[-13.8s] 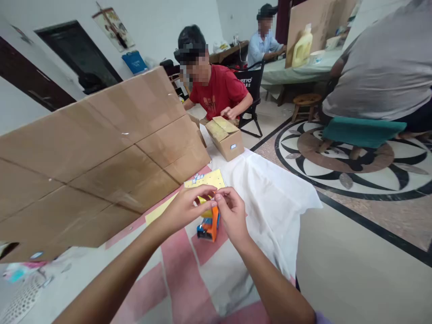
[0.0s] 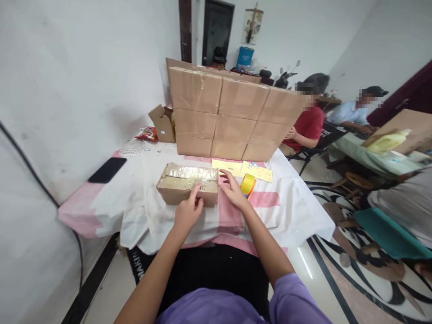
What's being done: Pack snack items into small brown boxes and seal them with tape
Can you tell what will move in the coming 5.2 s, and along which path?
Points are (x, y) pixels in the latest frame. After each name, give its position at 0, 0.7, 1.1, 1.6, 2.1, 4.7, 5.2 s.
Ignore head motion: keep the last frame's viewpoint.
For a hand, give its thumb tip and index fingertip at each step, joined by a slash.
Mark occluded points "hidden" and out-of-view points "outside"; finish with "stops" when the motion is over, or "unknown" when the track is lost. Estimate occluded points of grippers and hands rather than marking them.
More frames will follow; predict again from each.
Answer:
small brown cardboard box: (189, 184) (189, 184) (189, 184) (186, 183) (190, 183) (196, 193) (318, 200)
left hand: (201, 200)/(198, 185) (182, 207)/(177, 203) (165, 199)/(155, 197) (158, 185)/(165, 176) (157, 185)/(161, 176) unknown
right hand: (221, 182)/(221, 171) (252, 164)/(252, 166) (248, 177)/(248, 179) (220, 187)/(217, 187) (219, 189)/(216, 186) (208, 214)/(227, 179) (323, 213)/(369, 214)

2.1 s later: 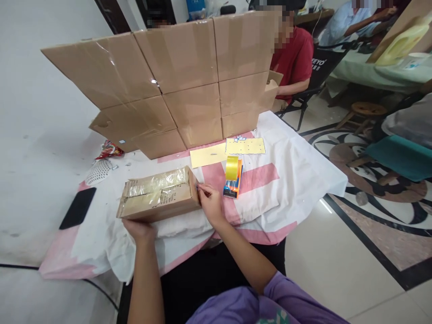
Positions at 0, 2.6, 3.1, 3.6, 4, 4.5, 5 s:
small brown cardboard box: (159, 195) (161, 212) (319, 166) (275, 114) stops
small brown cardboard box: (115, 135) (115, 135) (115, 135) (115, 135) (115, 135) (115, 135) (65, 121)
right hand: (199, 188)/(195, 185) (188, 227)/(199, 177) (328, 183)/(396, 163) (268, 125)/(296, 112) (268, 137)/(286, 119) (276, 143)/(281, 140) (278, 141)/(280, 139)

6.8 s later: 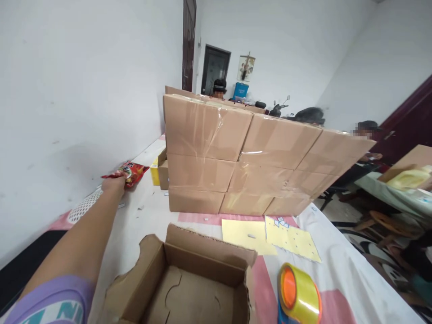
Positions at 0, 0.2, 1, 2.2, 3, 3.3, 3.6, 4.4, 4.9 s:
small brown cardboard box: (186, 283) (188, 297) (198, 302) outside outside outside outside outside outside
orange and blue tape dispenser with yellow tape: (299, 296) (299, 296) (299, 296) (299, 296) (297, 315) outside outside outside outside
right hand: (229, 280)/(225, 260) outside/(231, 284) outside/(246, 279) (260, 319)/(261, 268) (319, 323)/(305, 305) outside outside outside outside

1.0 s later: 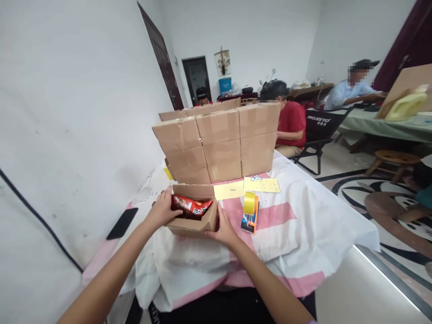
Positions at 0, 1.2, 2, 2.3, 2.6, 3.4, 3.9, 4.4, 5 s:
small brown cardboard box: (192, 212) (192, 217) (195, 217) (196, 219) (197, 218) (194, 220) (193, 218) (191, 221) (191, 221)
orange and blue tape dispenser with yellow tape: (250, 212) (250, 212) (249, 213) (250, 217) (253, 222) (240, 235) (235, 240) (232, 238) (243, 221)
left hand: (181, 210)/(176, 191) (172, 221)/(164, 211) (190, 223)/(187, 214) (189, 221)/(187, 216) (191, 221)/(190, 211) (204, 225)/(204, 214) (207, 220)/(203, 208) (227, 255)/(230, 258) (201, 262)/(202, 272)
right hand: (203, 236)/(217, 201) (212, 204)/(214, 188) (248, 206)/(249, 205) (251, 211)/(250, 209) (262, 216)/(254, 213) (249, 227)/(239, 224) (243, 231)/(234, 228) (242, 231)/(237, 241) unknown

